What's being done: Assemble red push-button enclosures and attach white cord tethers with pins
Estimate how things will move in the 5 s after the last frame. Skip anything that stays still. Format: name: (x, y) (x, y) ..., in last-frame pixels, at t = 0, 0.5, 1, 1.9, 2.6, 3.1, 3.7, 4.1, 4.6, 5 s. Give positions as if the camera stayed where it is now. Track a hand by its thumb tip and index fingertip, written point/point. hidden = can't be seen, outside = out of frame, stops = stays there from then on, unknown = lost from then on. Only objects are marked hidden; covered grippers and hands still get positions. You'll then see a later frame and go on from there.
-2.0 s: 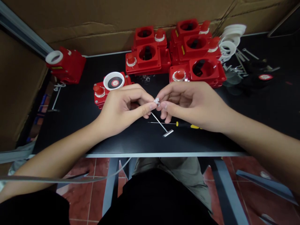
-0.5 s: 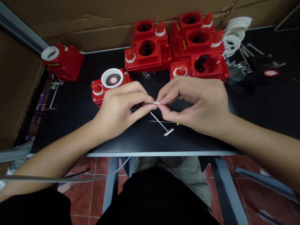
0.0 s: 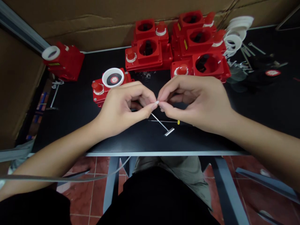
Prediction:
white cord tether: (157, 103) (157, 103) (156, 99) (159, 105) (160, 104) (160, 103) (159, 101) (159, 101) (159, 103) (149, 108)
left hand: (161, 107)/(154, 109) (173, 110)/(154, 110) (170, 107)/(155, 106) (163, 109)/(154, 110) (160, 109)/(157, 109) (159, 106)/(153, 108) (158, 107)/(153, 108) (156, 108)/(151, 109) (152, 108)/(151, 111) (139, 85)/(146, 84)
right hand: (150, 112)/(162, 107) (150, 114)/(163, 103) (157, 105)/(161, 109) (156, 116)/(163, 112) (158, 114)/(165, 112) (163, 111)/(170, 111) (152, 109)/(162, 109) (156, 104)/(167, 107) (159, 104)/(168, 108) (158, 105)/(165, 107)

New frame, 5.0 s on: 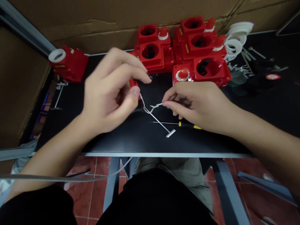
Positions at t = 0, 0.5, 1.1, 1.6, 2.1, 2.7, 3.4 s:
red enclosure with white ring and labeled disc: (131, 88) (118, 87) (105, 81) (100, 77) (90, 70) (89, 57) (87, 57)
white cord tether: (151, 109) (151, 105) (135, 115) (135, 115) (123, 107) (110, 93) (85, 81)
metal T-shaped pin: (161, 124) (161, 124) (161, 124) (161, 124) (139, 118) (123, 104) hidden
left hand: (142, 87)/(149, 86) (123, 102)/(115, 66) (98, 77)/(106, 58) (129, 100)/(130, 102) (114, 91)/(113, 92) (107, 85)/(100, 78) (123, 108)/(121, 107)
right hand: (160, 107)/(167, 109) (169, 100)/(169, 102) (161, 118)/(161, 118) (173, 122)/(175, 123) (174, 121)/(179, 121) stops

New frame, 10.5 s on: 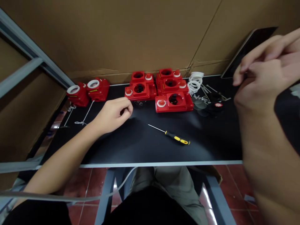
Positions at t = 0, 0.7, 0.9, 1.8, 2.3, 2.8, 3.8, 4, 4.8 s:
red cover with round opening and button: (171, 101) (171, 101) (171, 101) (177, 92) (147, 130) (147, 132) (150, 132) stops
white plastic ring: (197, 74) (197, 74) (197, 74) (197, 74) (197, 74) (197, 74) (204, 77) (201, 80) (196, 103)
left hand: (127, 112)/(128, 116) (126, 107)/(121, 90) (127, 108)/(128, 98) (134, 115)/(139, 115) (147, 140)/(149, 117) (144, 154)/(153, 113) (146, 150)/(154, 117) stops
right hand: (234, 57)/(262, 62) (182, 94)/(183, 91) (176, 108)/(179, 93) (178, 105)/(179, 87) (164, 116)/(162, 110) (191, 90)/(192, 82) (201, 86)/(195, 71) (196, 88)/(193, 75) (195, 78)/(204, 85)

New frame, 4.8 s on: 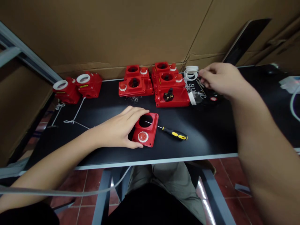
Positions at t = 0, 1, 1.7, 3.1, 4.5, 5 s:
red cover with round opening and button: (146, 129) (145, 128) (144, 125) (134, 129) (142, 128) (142, 129)
white plastic ring: (192, 98) (191, 105) (191, 106) (174, 121) (170, 99) (167, 104)
left hand: (142, 147)/(150, 114) (142, 146)/(149, 114) (142, 144)/(145, 110) (134, 147)/(137, 118) (141, 145)/(144, 113) (142, 147)/(148, 117)
right hand: (191, 72)/(199, 79) (196, 103)/(194, 101) (190, 99)/(190, 95) (165, 123)/(168, 117) (160, 97)/(164, 96) (159, 102)/(163, 101)

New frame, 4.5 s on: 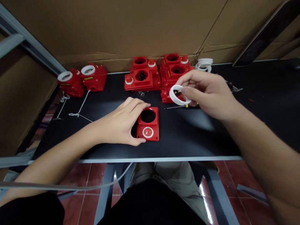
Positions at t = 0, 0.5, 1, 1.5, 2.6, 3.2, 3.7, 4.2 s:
red cover with round opening and button: (148, 124) (148, 125) (148, 123) (154, 126) (155, 127) (156, 125) (157, 124) (158, 128)
white plastic ring: (180, 94) (177, 99) (174, 101) (158, 117) (156, 116) (157, 114) (158, 112) (159, 116)
left hand: (146, 141)/(151, 109) (147, 143)/(154, 113) (145, 143)/(153, 107) (151, 151)/(155, 106) (153, 150)/(154, 114) (158, 149)/(155, 112) (157, 147)/(154, 110) (159, 152)/(156, 112)
right hand: (171, 91)/(174, 90) (169, 96)/(173, 95) (168, 98)/(169, 96) (154, 114)/(159, 110) (156, 127)/(152, 116) (156, 125)/(159, 119) (160, 121)/(153, 109) (155, 128)/(152, 111)

